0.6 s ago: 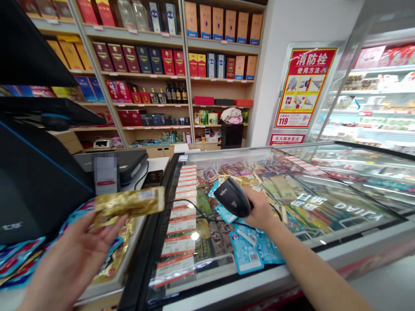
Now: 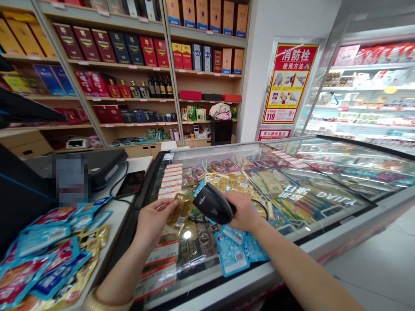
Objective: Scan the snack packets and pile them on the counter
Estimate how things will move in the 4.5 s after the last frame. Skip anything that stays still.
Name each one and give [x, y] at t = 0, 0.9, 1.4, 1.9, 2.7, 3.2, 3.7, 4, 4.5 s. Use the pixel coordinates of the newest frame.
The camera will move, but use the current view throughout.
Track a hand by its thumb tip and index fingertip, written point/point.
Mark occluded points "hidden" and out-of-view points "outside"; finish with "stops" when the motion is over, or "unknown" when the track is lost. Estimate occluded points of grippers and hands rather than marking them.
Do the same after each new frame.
black handheld barcode scanner: [213, 204] [203, 218] [210, 208] [310, 162] [290, 162] [221, 183] [197, 193] [196, 201] [210, 194]
gold snack packet: [180, 210] [169, 201] [169, 203] [224, 179] [236, 184] hidden hidden hidden hidden
light blue snack packet: hidden hidden hidden hidden hidden hidden [39, 207] [111, 192] [174, 185]
left hand: [180, 200]/[174, 201] [161, 194]/[156, 196] [162, 194]/[156, 196] [217, 172]/[212, 174] [178, 193]/[179, 186] [80, 215]/[50, 225] [40, 217]/[26, 227] [102, 197]/[102, 200] [176, 190]/[170, 188]
right hand: [220, 213]/[215, 202] [218, 225]/[210, 215] [224, 215]/[216, 204] [297, 171]/[298, 175] [280, 174]/[284, 175] [225, 195]/[223, 185] [204, 205]/[201, 195] [206, 213]/[199, 200] [222, 206]/[213, 193]

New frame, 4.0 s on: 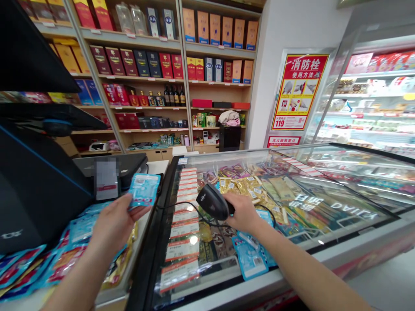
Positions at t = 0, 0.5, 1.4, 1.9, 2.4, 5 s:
black handheld barcode scanner: [214, 202] [227, 196] [221, 205] [222, 205] [233, 191] [244, 196]
light blue snack packet: [144, 190] [194, 186] [194, 193] [194, 193] [201, 190] hidden
left hand: [137, 194]/[137, 197] [197, 191]/[190, 189] [196, 194]/[191, 193] [195, 194]/[190, 194] [203, 192]/[199, 189] unknown
right hand: [224, 213]/[217, 201] [238, 208]/[230, 196] [234, 216]/[227, 206] [233, 215]/[228, 206] [244, 202]/[239, 191] [250, 206]/[246, 196]

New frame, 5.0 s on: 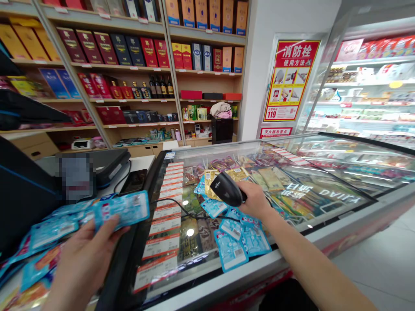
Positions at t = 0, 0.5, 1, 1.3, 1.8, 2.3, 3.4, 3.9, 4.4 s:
black handheld barcode scanner: [227, 189] [219, 198] [219, 199] [219, 199] [221, 195] [262, 163] [238, 178] [230, 188] [227, 191]
blue and red snack packet: hidden [186, 190] [184, 190] [183, 191] [183, 191] [223, 177] hidden hidden hidden
blue and red snack packet: [71, 245] [71, 245] [71, 245] [71, 245] [71, 245] [71, 245] hidden hidden [84, 210]
right hand: [233, 198]/[229, 189] [230, 207]/[223, 197] [228, 209]/[224, 199] [229, 209]/[224, 200] [232, 204]/[226, 193] [263, 175]/[265, 169] [243, 189]/[241, 179] [235, 197]/[232, 188] [235, 198]/[230, 189]

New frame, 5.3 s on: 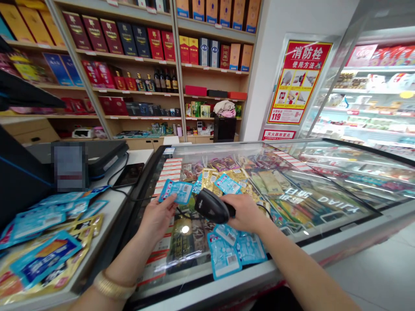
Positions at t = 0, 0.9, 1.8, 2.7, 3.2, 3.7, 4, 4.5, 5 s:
black handheld barcode scanner: [212, 206] [212, 206] [276, 164] [253, 170] [210, 210] [199, 214] stops
blue and red snack packet: [176, 192] [179, 193] [219, 176] [223, 182] stops
two-tone blue snack packet: [47, 258] [47, 258] [47, 258] [47, 258] [95, 232] [132, 212] [149, 202] [151, 206] [152, 207]
left hand: [179, 194]/[173, 189] [181, 196]/[176, 191] [218, 177]/[217, 172] [90, 238]/[81, 224] unknown
right hand: [224, 217]/[217, 207] [224, 217]/[218, 208] [274, 175]/[278, 172] [254, 183]/[257, 176] [220, 215]/[210, 206] [208, 221]/[201, 212] [209, 223]/[201, 213] [210, 225]/[202, 217] [210, 225]/[202, 217]

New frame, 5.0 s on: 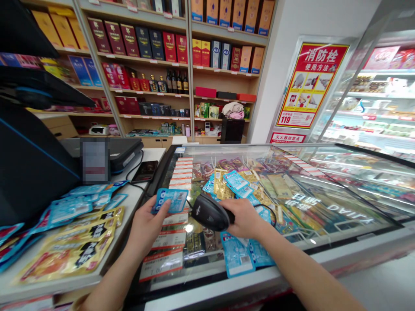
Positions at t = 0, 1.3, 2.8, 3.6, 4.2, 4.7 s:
black handheld barcode scanner: [211, 213] [279, 163] [238, 188] [221, 210] [221, 210] [247, 185]
two-tone blue snack packet: [171, 201] [236, 182] stops
gold snack packet: [61, 262] [61, 262] [121, 216] [192, 188] [191, 188] [200, 187]
left hand: [173, 200]/[172, 198] [232, 192]/[241, 185] [113, 218]/[116, 206] [193, 183]/[192, 182] [193, 183]/[192, 182] [200, 181]/[200, 182]
right hand: [223, 223]/[216, 215] [277, 173]/[280, 169] [242, 199]/[239, 192] [233, 218]/[226, 208] [234, 219]/[227, 210] [254, 197]/[248, 189]

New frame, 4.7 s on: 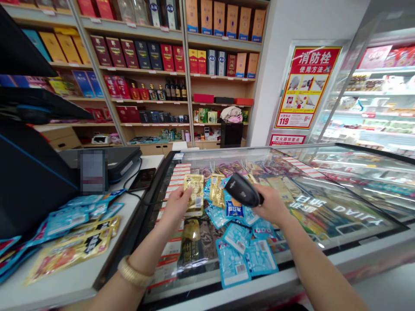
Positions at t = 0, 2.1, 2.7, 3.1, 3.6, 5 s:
black handheld barcode scanner: [243, 191] [222, 199] [216, 205] [215, 207] [215, 208] [273, 167]
gold snack packet: [194, 194] [237, 186] [237, 186] [237, 186] [237, 186] hidden
gold snack packet: [70, 256] [128, 214] [186, 187] [182, 186] [182, 187] [234, 204]
left hand: [195, 188]/[196, 189] [137, 220]/[134, 215] [188, 193]/[184, 189] [185, 193]/[181, 190] [184, 194]/[180, 190] [234, 184]/[230, 173]
right hand: [250, 202]/[244, 194] [233, 209]/[224, 197] [228, 214]/[220, 204] [228, 217]/[219, 207] [227, 218]/[220, 210] [272, 178]/[276, 172]

